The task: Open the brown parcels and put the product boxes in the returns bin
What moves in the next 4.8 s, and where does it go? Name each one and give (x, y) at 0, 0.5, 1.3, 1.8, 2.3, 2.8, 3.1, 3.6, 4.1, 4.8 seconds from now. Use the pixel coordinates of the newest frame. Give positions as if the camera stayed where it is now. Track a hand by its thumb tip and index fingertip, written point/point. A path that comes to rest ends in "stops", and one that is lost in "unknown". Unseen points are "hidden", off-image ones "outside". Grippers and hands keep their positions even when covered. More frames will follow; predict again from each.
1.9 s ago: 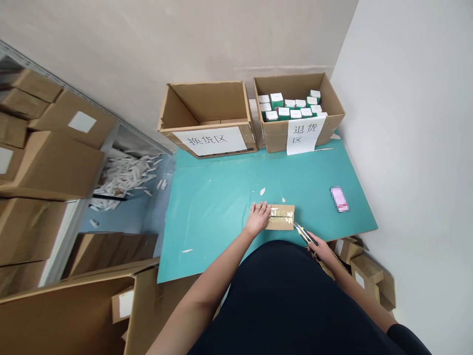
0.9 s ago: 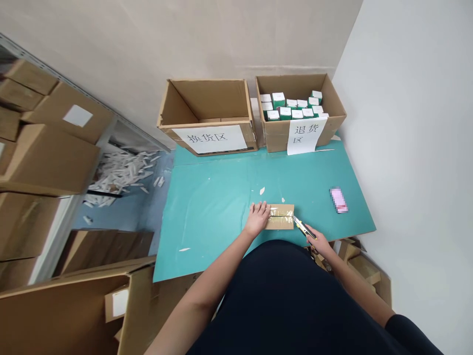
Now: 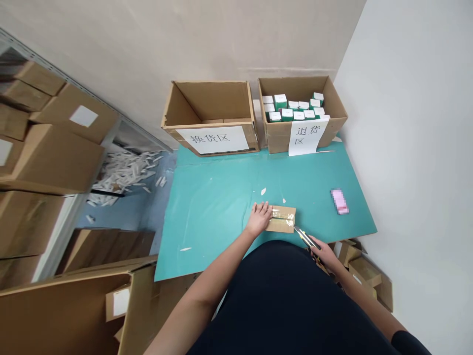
yellow and black utility knife: (307, 240) (302, 228) (299, 195) (309, 214) (305, 199) (314, 214) (313, 215) (312, 213) (312, 216) (317, 218)
left hand: (269, 215)/(273, 207) (269, 214)/(269, 204) (269, 213)/(262, 197) (271, 212)/(268, 196) (272, 215)/(271, 201) (273, 216)/(276, 202) (275, 217)/(277, 200) (278, 227)/(280, 204) stops
right hand: (309, 247)/(307, 236) (302, 224)/(302, 227) (297, 197)/(298, 197) (305, 214)/(305, 215) (302, 202)/(303, 201) (312, 220)/(311, 217) (311, 220)/(310, 213) (310, 218)/(309, 211) (311, 224)/(309, 214) (315, 226)/(314, 218)

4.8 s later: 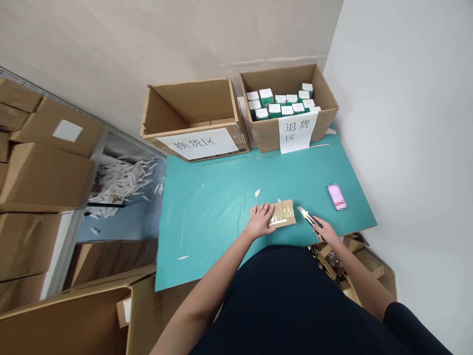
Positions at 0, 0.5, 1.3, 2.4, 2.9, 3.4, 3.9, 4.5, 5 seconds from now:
yellow and black utility knife: (310, 220) (306, 218) (307, 223) (315, 210) (310, 207) (303, 208) (303, 208) (303, 208) (308, 210)
left hand: (274, 229)/(275, 206) (274, 229)/(275, 205) (275, 230)/(275, 206) (264, 219)/(256, 206) (251, 214)/(251, 211) (252, 201)/(257, 201) (258, 219)/(257, 209) (262, 219)/(254, 204) (259, 223)/(258, 217)
right hand: (311, 225)/(310, 216) (307, 222)/(304, 213) (309, 229)/(307, 218) (314, 215)/(318, 207) (310, 210)/(314, 204) (294, 194)/(290, 193) (290, 208)/(290, 200) (294, 199)/(292, 199) (308, 213)/(311, 208)

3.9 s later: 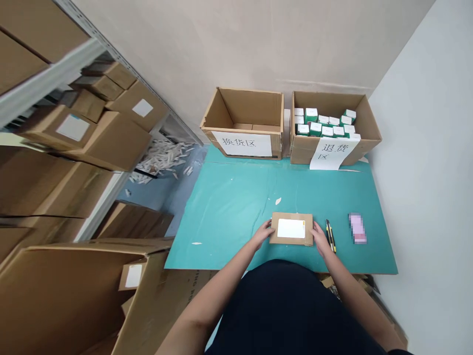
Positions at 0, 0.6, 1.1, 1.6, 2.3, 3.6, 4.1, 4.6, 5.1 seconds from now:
yellow and black utility knife: (330, 236) (330, 236) (330, 234) (320, 235) (300, 236) (288, 240) (288, 241) (291, 240) (303, 238)
left hand: (274, 227)/(275, 217) (280, 229)/(274, 212) (276, 233)/(275, 225) stops
right hand: (309, 226)/(309, 218) (316, 219)/(313, 218) (325, 237)/(328, 232) unknown

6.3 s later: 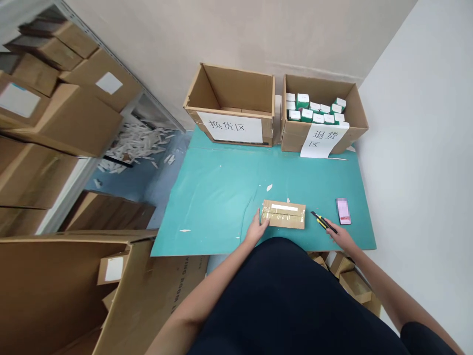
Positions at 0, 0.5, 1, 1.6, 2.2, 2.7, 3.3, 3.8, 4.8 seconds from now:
small brown taped parcel: (284, 215) (285, 215) (285, 215) (285, 214) (285, 214) (285, 215) (285, 215) (287, 210) (286, 205)
yellow and black utility knife: (323, 222) (314, 225) (313, 226) (313, 236) (312, 226) (312, 230) (313, 237) (319, 231) (310, 199)
left hand: (268, 218)/(260, 208) (278, 229)/(284, 205) (276, 228)/(284, 205) (276, 226)/(283, 204) (276, 227)/(283, 205) (276, 227)/(283, 205) (275, 226)/(283, 205) (279, 224)/(282, 202) (276, 197)/(275, 189)
right hand: (327, 228)/(324, 218) (314, 227)/(314, 219) (313, 229)/(312, 219) (314, 242)/(311, 231) (312, 228)/(312, 220) (313, 235)/(312, 225) (314, 242)/(311, 231) (318, 234)/(317, 230) (307, 198)/(308, 200)

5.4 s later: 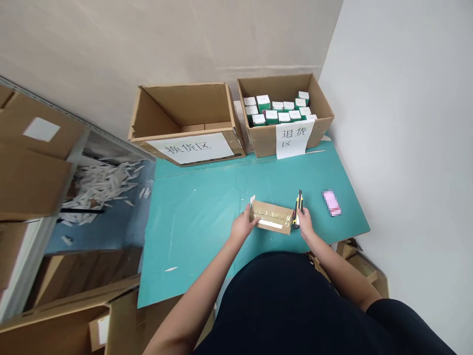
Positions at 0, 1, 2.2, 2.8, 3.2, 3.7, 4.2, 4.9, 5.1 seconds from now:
left hand: (258, 218)/(249, 205) (268, 234)/(266, 212) stops

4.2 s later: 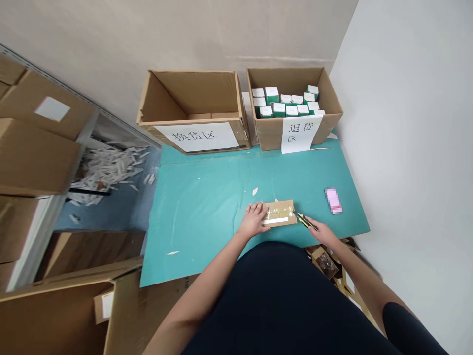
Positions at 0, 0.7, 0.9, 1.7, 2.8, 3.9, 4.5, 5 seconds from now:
yellow and black utility knife: (306, 222) (314, 221) (312, 217) (307, 223) (313, 210) (303, 217) stops
left hand: (268, 228)/(268, 206) (268, 229)/(268, 206) (268, 229)/(268, 207) (269, 229)/(268, 207) (266, 229)/(268, 213) (265, 229)/(272, 221) (267, 227)/(273, 221) (270, 228)/(272, 217)
right hand: (309, 228)/(305, 217) (315, 226)/(314, 216) (312, 222)/(312, 213) (309, 228)/(306, 218) (310, 216)/(314, 211) (280, 211)/(273, 205) (277, 207)/(271, 202) (275, 203)/(272, 203)

